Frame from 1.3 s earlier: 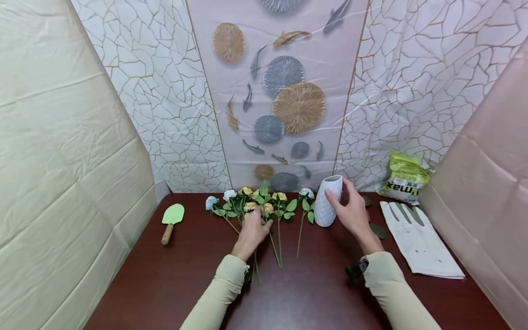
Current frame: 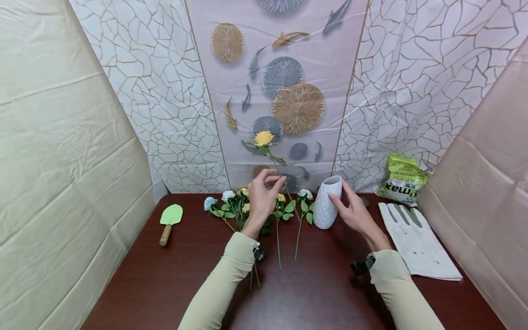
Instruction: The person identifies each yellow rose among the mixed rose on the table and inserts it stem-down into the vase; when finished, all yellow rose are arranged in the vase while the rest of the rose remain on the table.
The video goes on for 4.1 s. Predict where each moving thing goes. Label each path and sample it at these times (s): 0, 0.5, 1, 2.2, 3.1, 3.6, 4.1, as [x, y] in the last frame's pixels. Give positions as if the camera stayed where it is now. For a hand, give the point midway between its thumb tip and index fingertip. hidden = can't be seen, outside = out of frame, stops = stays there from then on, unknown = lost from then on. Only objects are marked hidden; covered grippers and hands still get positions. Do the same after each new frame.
yellow rose: [264, 139] [258, 128] [278, 128] [340, 160] [346, 163] stops
yellow rose: [280, 198] [280, 198] [280, 198] [280, 198] [280, 198] [278, 197] [278, 174]
left hand: [287, 174] [297, 154] [309, 156] [329, 176] [284, 222] [286, 227] [287, 209]

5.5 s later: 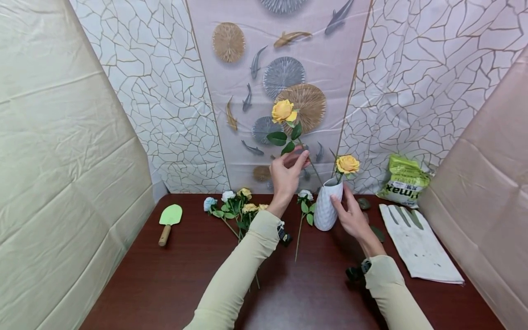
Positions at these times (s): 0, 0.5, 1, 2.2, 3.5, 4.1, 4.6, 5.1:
yellow rose: [284, 112] [305, 122] [320, 130] [328, 165] stops
yellow rose: [263, 208] [263, 208] [263, 208] [263, 208] [263, 208] [263, 188] [256, 156] [252, 141]
left hand: [309, 150] [323, 157] [328, 168] [313, 179] [265, 230] [267, 212] [274, 181] [283, 156]

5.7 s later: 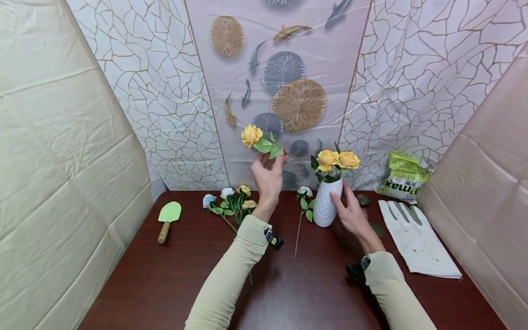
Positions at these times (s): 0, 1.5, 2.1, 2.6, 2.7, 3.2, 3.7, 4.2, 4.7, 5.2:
yellow rose: [252, 136] [311, 151] [323, 148] [326, 148] [325, 149] [320, 150] stops
yellow rose: [249, 204] [249, 204] [249, 204] [249, 204] [249, 204] [249, 204] [249, 204] [249, 204] [251, 206] [264, 189]
left hand: [284, 147] [326, 172] [330, 175] [332, 177] [330, 178] [311, 179] [264, 196] [255, 218] [259, 221] [272, 211]

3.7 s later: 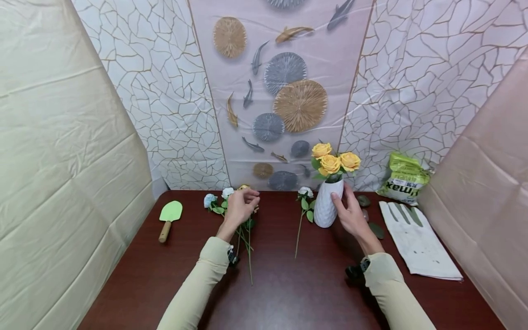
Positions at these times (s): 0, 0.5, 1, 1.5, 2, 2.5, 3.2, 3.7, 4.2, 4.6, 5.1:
yellow rose: [250, 205] [250, 205] [252, 206] [265, 189] [270, 166] [259, 149] [246, 146] [258, 147] [255, 139] [269, 142] [280, 132]
left hand: [265, 196] [256, 218] [260, 221] [273, 211] [280, 190] [280, 170] [276, 157] [284, 157] [283, 151] [295, 154] [301, 150]

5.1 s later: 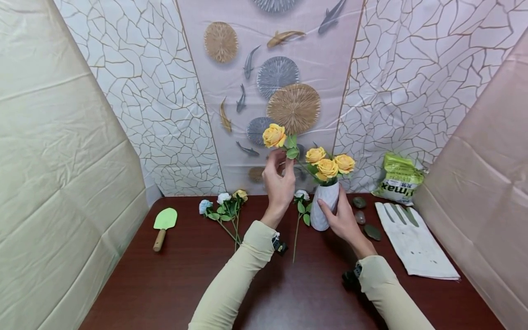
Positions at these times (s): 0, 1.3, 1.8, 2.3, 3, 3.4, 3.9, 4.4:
yellow rose: [274, 136] [308, 156] [316, 158] stops
left hand: [295, 153] [319, 174] [324, 178] [322, 178] [265, 189] [243, 213] [246, 220] [249, 218]

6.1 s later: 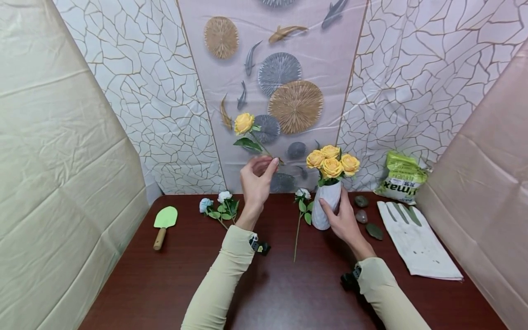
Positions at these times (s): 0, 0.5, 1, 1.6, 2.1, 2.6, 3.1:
yellow rose: [244, 123] [250, 127] [282, 140] [298, 152] [298, 153] [303, 160] [309, 162]
left hand: [280, 159] [294, 156] [314, 167] [323, 176] [312, 163] [314, 167] [320, 167]

